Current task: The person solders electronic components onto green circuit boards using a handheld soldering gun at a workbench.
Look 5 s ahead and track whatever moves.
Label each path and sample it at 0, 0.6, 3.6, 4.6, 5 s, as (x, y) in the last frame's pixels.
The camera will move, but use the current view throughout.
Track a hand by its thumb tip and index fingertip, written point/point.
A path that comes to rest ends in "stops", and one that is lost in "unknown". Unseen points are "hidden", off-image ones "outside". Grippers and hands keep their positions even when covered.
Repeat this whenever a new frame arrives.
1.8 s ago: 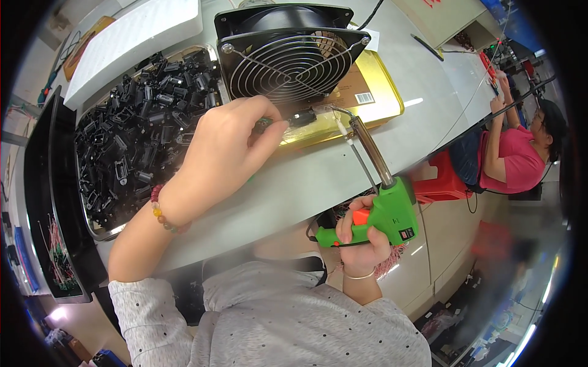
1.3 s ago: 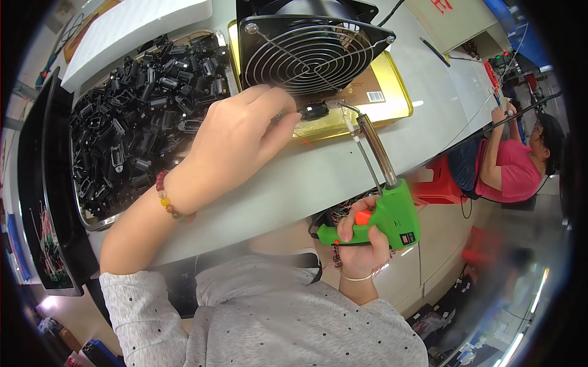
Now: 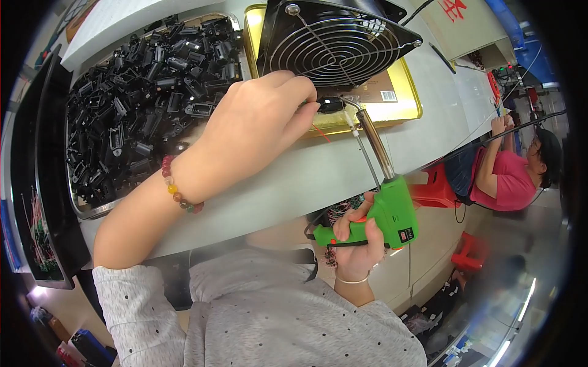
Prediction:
right hand: (375, 220)/(367, 194) (369, 223)/(365, 197) (377, 230)/(370, 200) stops

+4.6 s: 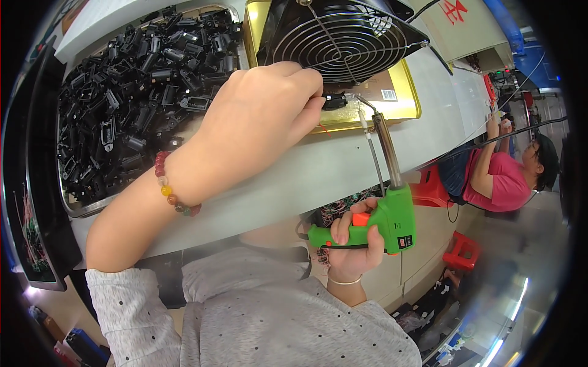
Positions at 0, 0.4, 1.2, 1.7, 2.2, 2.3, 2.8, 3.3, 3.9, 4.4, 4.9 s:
green circuit board with wires: hidden hidden hidden hidden (321, 74) (309, 72) stops
left hand: (313, 102)/(307, 95) (333, 105)/(332, 96) (311, 102)/(319, 97) (301, 95)/(320, 80) (303, 109)/(328, 96) (293, 105)/(312, 95) (301, 111)/(307, 103) (291, 105)/(298, 101) (295, 104)/(302, 100) (295, 106)/(299, 102) (294, 108)/(296, 104)

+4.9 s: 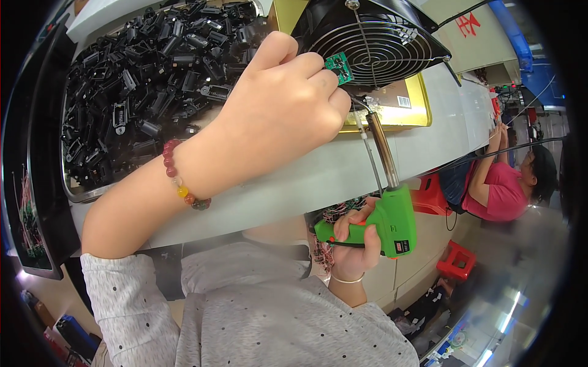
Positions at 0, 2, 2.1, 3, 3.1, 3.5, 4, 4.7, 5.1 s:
green soldering gun: (393, 217) (405, 228) (405, 228) (401, 232) (399, 230) (396, 224) (398, 223) (395, 222) (393, 218)
green circuit board with wires: (338, 69) (357, 96) (351, 107) hidden hidden (22, 222) hidden hidden hidden
black plastic battery holder: (355, 102) (355, 102) (355, 102) hidden (16, 124) hidden hidden hidden hidden
left hand: (317, 105)/(319, 101) (322, 118)/(347, 67) (328, 123)/(351, 76) unknown
right hand: (373, 226)/(371, 201) (391, 238)/(388, 214) (391, 238)/(388, 214) (388, 237)/(386, 210) (387, 235)/(383, 207) (379, 225)/(374, 199) (381, 231)/(378, 203) stops

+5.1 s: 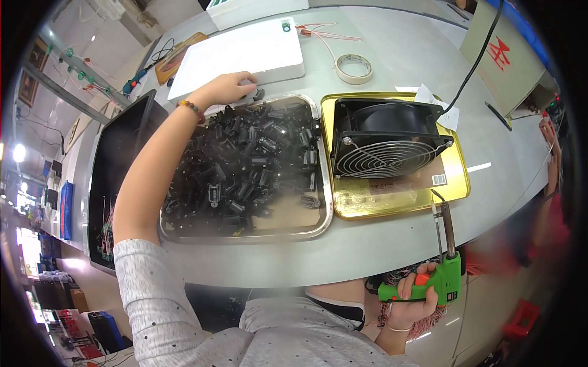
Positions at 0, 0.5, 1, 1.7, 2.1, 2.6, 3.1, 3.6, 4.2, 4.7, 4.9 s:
black plastic battery holder: (258, 94) (260, 98) (260, 97) (262, 94) (268, 85) (288, 170) (329, 177) (368, 184) (363, 196) (366, 184) (364, 182)
left hand: (253, 89)/(255, 83) (265, 95)/(263, 98) (263, 89)/(265, 93) (264, 86)/(266, 88) (272, 84)/(272, 82) (287, 182)/(295, 173) (367, 205)/(375, 192) (357, 193)/(363, 183) (349, 192)/(362, 184) (358, 190)/(356, 181) (354, 186)/(353, 179)

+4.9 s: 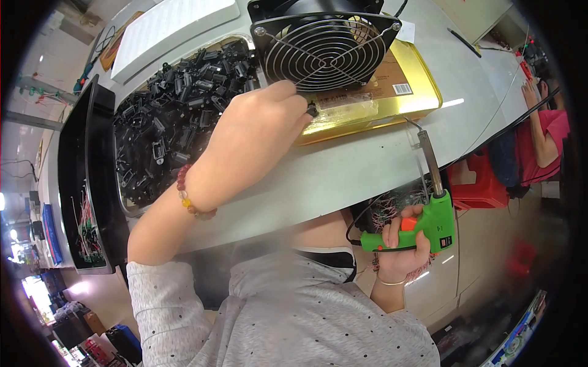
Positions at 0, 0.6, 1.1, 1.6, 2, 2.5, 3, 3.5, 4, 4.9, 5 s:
green soldering gun: (435, 219) (443, 230) (435, 223) stops
black plastic battery holder: (311, 110) (304, 110) (304, 110) (304, 110) (304, 110) (304, 110) (304, 110) (304, 110) (346, 104) (328, 105) (328, 105)
black plastic battery holder: hidden (222, 166) (222, 166) (240, 151) (246, 160) (265, 160) (272, 168) (269, 158) (285, 140) (312, 109) (311, 109)
left hand: (300, 117)/(297, 109) outside outside (237, 155)/(238, 145) (243, 161)/(239, 159) (256, 183)/(265, 170) (266, 185)/(266, 173) (257, 165)/(265, 148) (335, 110)/(337, 99) (300, 118)/(300, 106) (300, 118)/(300, 107)

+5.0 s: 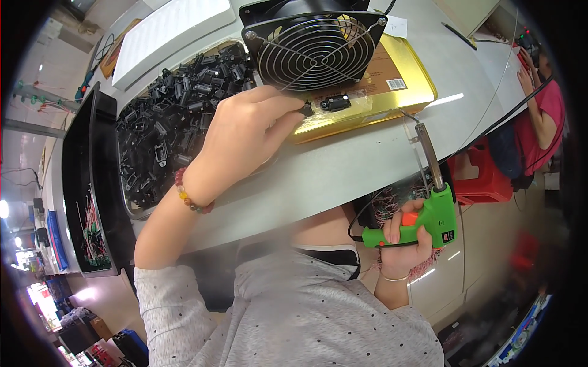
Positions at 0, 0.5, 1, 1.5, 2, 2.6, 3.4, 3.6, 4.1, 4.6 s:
green soldering gun: (438, 215) (446, 216) (463, 218) (459, 204) (452, 213) (450, 212) (450, 211) (447, 209) (445, 225) (444, 224)
black plastic battery holder: (305, 109) (278, 115) stops
green circuit board with wires: hidden outside outside outside outside outside hidden (103, 12) (105, 92) (48, 110)
green circuit board with wires: hidden outside outside outside outside outside (199, 24) (196, 38) (191, 98) (191, 98)
left hand: (295, 119)/(294, 107) outside outside outside outside outside outside (147, 20)/(143, 27) (164, 88)/(154, 68) (117, 83)/(114, 71)
right hand: (425, 229)/(415, 203) (436, 229)/(428, 202) (450, 225)/(449, 201) (447, 211)/(443, 191) (441, 218)/(439, 199) (439, 216)/(439, 199) (438, 219)/(435, 196) (436, 219)/(433, 194) (432, 233)/(431, 209) (432, 231)/(430, 206)

